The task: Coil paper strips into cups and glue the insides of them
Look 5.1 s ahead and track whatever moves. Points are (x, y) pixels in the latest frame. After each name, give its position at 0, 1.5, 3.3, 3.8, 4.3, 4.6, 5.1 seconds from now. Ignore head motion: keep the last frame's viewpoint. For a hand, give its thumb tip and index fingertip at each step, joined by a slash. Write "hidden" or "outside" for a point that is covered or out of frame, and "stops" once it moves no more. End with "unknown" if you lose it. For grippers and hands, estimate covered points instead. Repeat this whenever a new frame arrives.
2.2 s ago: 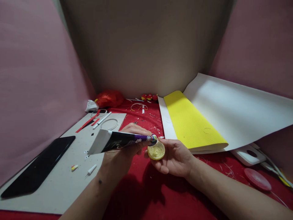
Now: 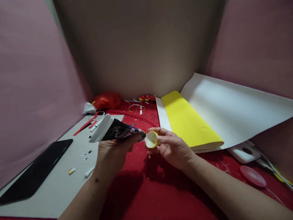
black and purple glue tube: (117, 130) (121, 128) (100, 121) (89, 122) (96, 122) (99, 120) outside
yellow coiled paper cup: (152, 140) (151, 140) (148, 123) (146, 106) stops
left hand: (139, 134)/(131, 145) (144, 138)/(137, 146) (122, 123)/(119, 126) (109, 120)/(106, 126) (115, 122)/(114, 128) (117, 121)/(114, 126) (1, 186)/(9, 192)
right hand: (157, 140)/(152, 131) (154, 146)/(152, 131) (146, 115)/(144, 115) (142, 98)/(143, 99) (142, 99)/(144, 97) (134, 102)/(132, 104) (131, 149)/(129, 148)

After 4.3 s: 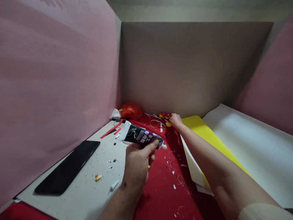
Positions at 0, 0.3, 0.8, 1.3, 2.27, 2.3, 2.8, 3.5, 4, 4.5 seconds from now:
black and purple glue tube: (141, 136) (146, 136) (62, 180) outside (103, 211) (106, 210) (125, 207) (128, 203) (129, 203) (130, 204)
small white glue cap: (114, 186) (114, 186) hidden hidden outside outside outside outside stops
left hand: (159, 140)/(155, 145) (162, 141)/(156, 143) (97, 185)/(93, 191) outside (124, 201)/(126, 214) (127, 201)/(129, 214) (146, 203)/(143, 218) (144, 197)/(146, 215) (146, 198)/(147, 214) (150, 202)/(148, 213)
right hand: (167, 116)/(169, 115) (168, 122)/(165, 123) (171, 174)/(167, 172) (116, 186)/(112, 196) outside outside outside outside outside outside

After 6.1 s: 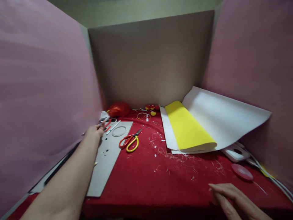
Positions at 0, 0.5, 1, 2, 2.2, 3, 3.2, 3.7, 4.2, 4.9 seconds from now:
red paper strip coil: (242, 172) (242, 172) (243, 168) (162, 133) (164, 132) stops

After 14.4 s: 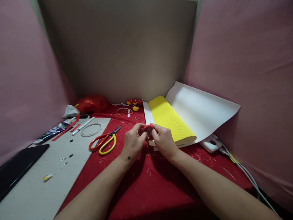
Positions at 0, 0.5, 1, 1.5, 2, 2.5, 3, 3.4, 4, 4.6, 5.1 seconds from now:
red paper strip coil: (148, 129) (147, 129) (147, 130) (146, 130) (140, 125) (142, 127) stops
left hand: (148, 131)/(148, 129) (148, 131)/(147, 130) (147, 131)/(147, 128) (145, 131)/(144, 129) (141, 128)/(140, 126) (141, 130)/(141, 127) stops
right hand: (152, 129)/(146, 128) (152, 130)/(145, 131) (152, 130)/(145, 129) (151, 131)/(144, 130) (145, 128)/(140, 122) (146, 129)/(140, 124) (147, 129)/(140, 126) (147, 129)/(140, 124) (147, 129)/(140, 124) (147, 129)/(140, 126) (148, 128)/(141, 123)

